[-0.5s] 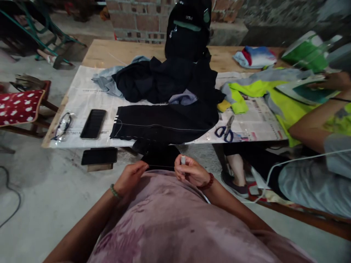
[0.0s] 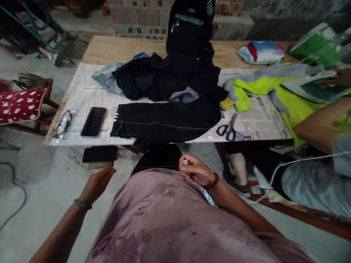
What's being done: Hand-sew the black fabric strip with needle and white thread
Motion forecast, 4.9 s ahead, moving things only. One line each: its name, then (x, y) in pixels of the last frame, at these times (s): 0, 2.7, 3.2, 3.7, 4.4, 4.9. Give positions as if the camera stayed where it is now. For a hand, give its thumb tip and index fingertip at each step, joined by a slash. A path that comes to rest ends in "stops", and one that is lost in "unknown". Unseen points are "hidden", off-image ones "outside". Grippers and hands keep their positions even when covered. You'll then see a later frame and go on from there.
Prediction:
white sewing thread: (156, 165) (173, 165) hidden hidden (159, 169) (173, 155)
small white thread spool: (185, 162) (212, 152) hidden hidden hidden hidden
left hand: (115, 172)/(115, 173) (90, 191)/(92, 194) unknown
right hand: (182, 168)/(184, 165) (210, 157)/(211, 158) unknown

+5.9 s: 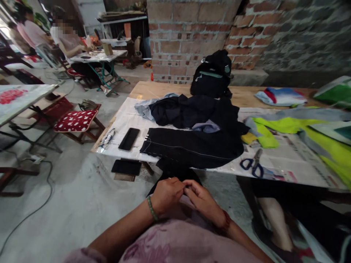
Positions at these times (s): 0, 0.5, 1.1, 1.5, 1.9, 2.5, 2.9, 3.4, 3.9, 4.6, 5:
white sewing thread: (184, 187) (190, 188) (191, 177) (184, 178) (190, 185) (189, 181) (188, 182) (191, 176) (210, 159) (250, 146) hidden
left hand: (183, 188)/(182, 192) (182, 185)/(182, 189) (177, 175)/(178, 177) (181, 178)/(183, 181) (187, 183)/(189, 187) (185, 179)/(187, 183) (182, 180)/(183, 183) (186, 176)/(189, 173) (206, 137)/(207, 138) (245, 134)/(247, 135) (246, 130)/(250, 130)
right hand: (184, 189)/(181, 184) (198, 189)/(195, 191) (204, 181)/(201, 183) (213, 180)/(211, 171) (189, 189)/(184, 179) (194, 182)/(193, 185) (195, 182)/(193, 185) (197, 183)/(194, 184) (215, 180)/(212, 182) (256, 157)/(251, 157) (253, 150)/(249, 151)

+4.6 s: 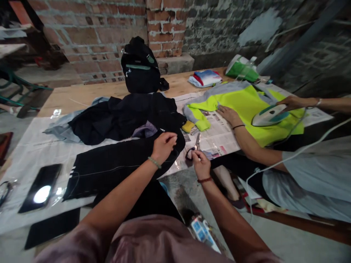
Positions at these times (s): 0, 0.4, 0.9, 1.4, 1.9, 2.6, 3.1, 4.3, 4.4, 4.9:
white sewing thread: (185, 145) hidden hidden hidden hidden hidden hidden (122, 230) (123, 230) (120, 234)
sewing needle: hidden hidden hidden hidden hidden (145, 161) (101, 219) (116, 227) (118, 227) (122, 234)
left hand: (175, 138)/(177, 137) (182, 125)/(186, 124) (188, 128)/(189, 130) (188, 129)/(190, 128) (188, 124)/(190, 124) (146, 159)/(147, 161) (99, 219)/(104, 216) (117, 235)/(121, 229) (119, 236)/(122, 231) (122, 241)/(122, 237)
right hand: (193, 153)/(191, 153) (192, 143)/(190, 144) stops

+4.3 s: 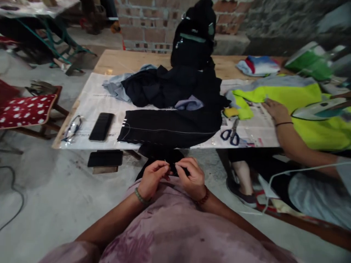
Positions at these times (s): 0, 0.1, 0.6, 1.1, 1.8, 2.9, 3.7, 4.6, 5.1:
sewing needle: (167, 162) (168, 163) (172, 168) stops
left hand: (169, 167)/(169, 166) (170, 168)/(170, 167) (172, 171)/(171, 170) (172, 172)/(172, 171) (173, 173)/(172, 170) stops

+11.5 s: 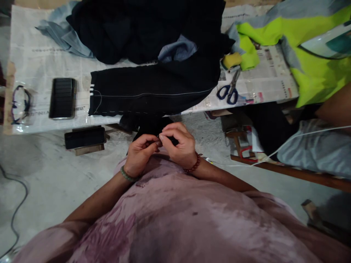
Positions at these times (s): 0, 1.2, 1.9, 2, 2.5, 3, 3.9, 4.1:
sewing needle: (159, 140) (157, 140) (139, 129) stops
left hand: (160, 144)/(159, 140) (159, 144)/(159, 141) (154, 142)/(157, 139) (153, 141)/(157, 141) (149, 137)/(149, 138) (147, 135)/(146, 137) (154, 137)/(155, 138) (150, 136)/(150, 137)
right hand: (162, 136)/(161, 139) (159, 137)/(157, 140) (158, 139)/(156, 142) (158, 139)/(156, 143) (157, 140)/(156, 139) (157, 140)/(158, 138) (159, 136)/(161, 135) (162, 138)/(163, 135)

